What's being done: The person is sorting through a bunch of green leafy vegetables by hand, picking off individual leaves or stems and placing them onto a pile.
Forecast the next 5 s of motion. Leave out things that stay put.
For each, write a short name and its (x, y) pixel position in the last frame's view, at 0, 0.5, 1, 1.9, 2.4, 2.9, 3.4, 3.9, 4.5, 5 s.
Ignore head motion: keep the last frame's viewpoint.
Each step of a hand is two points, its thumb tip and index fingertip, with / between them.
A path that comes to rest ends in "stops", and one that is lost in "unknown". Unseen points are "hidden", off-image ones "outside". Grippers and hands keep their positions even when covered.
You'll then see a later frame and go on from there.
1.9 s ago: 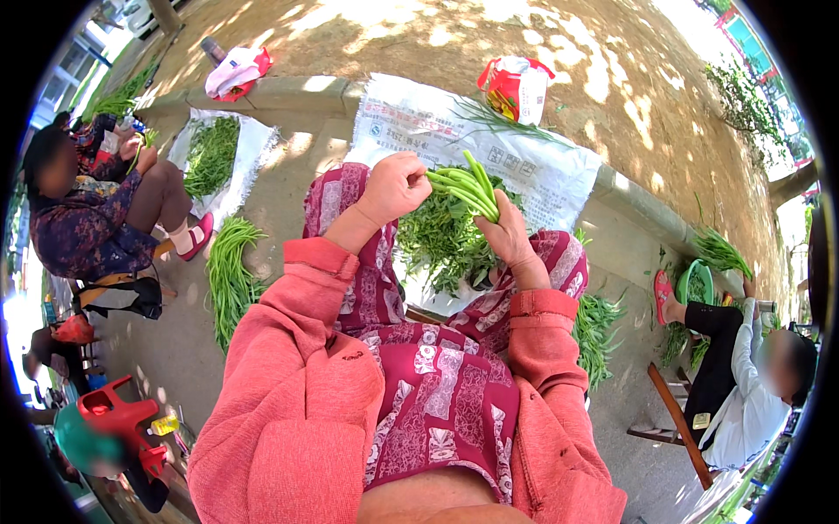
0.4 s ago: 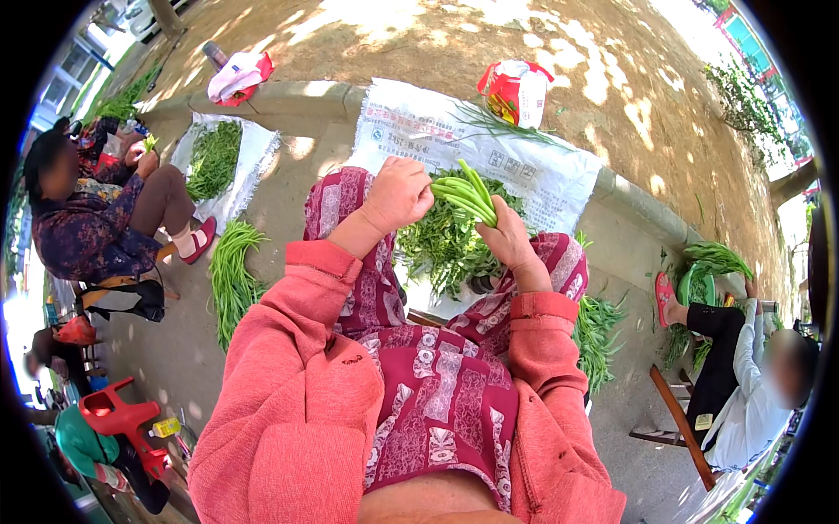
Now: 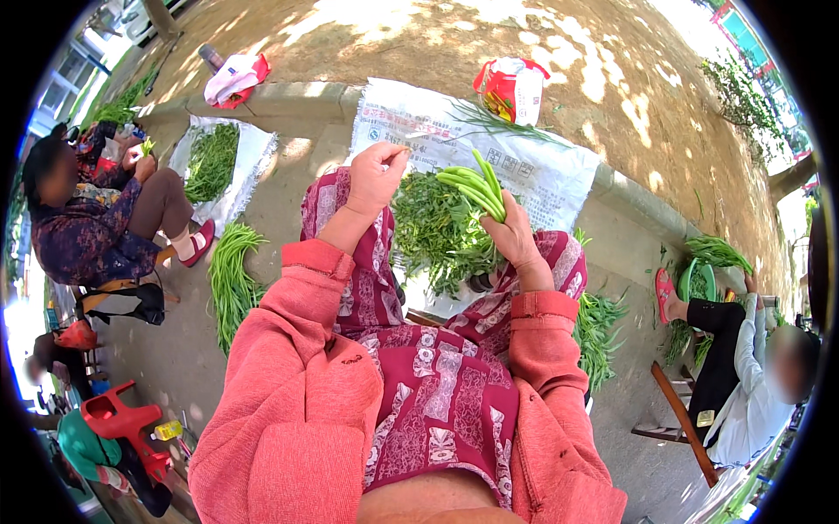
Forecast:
bunch of green leafy vegetable stems: (498, 211) (494, 212) (479, 218) (476, 221) (476, 218) (474, 219) (473, 214) (473, 214) (484, 211) (482, 214)
left hand: (407, 156)/(406, 155) (420, 177)/(428, 165) (436, 193)/(442, 187) (439, 200)/(436, 197) (438, 193)/(438, 188) (434, 199)/(436, 197) (436, 191)/(436, 187) (429, 190)/(430, 184) (404, 145)/(401, 143) (439, 191)/(438, 183)
right hand: (485, 217)/(494, 206) (481, 218)/(490, 207) (472, 224)/(477, 211) (465, 225)/(473, 211) (465, 222)/(473, 211) (462, 225)/(470, 213) (459, 220)/(467, 209) (461, 218)/(469, 209) (471, 212)/(481, 205) (468, 212)/(479, 205)

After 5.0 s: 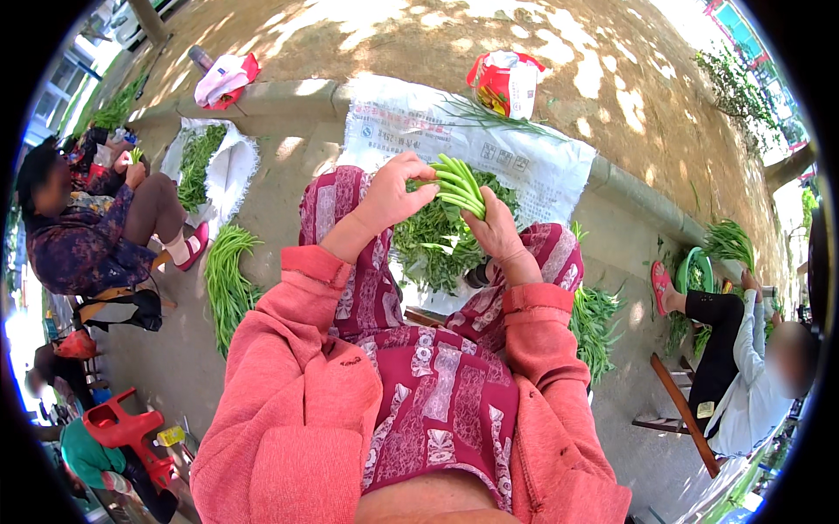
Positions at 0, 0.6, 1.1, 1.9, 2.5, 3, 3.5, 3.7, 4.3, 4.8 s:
bunch of green leafy vegetable stems: (478, 211) (471, 212) (471, 212) (471, 209) (509, 202) (481, 203) (451, 209) (446, 208) stops
left hand: (434, 188)/(433, 180) (430, 191)/(427, 188) (426, 204)/(426, 199) (423, 194)/(420, 190) (399, 169)/(394, 168) (443, 211)/(436, 181) (465, 189)/(472, 184) (458, 186)/(470, 181) (450, 168)/(456, 174) (469, 179)/(468, 184)
right hand: (464, 209)/(475, 201) (460, 212)/(468, 204) (462, 213)/(470, 204) (463, 211)/(472, 202) (493, 194)/(501, 190) (463, 198)/(470, 191) (437, 214)/(444, 189) (436, 219)/(441, 192) (454, 198)/(454, 195) (458, 200)/(459, 199)

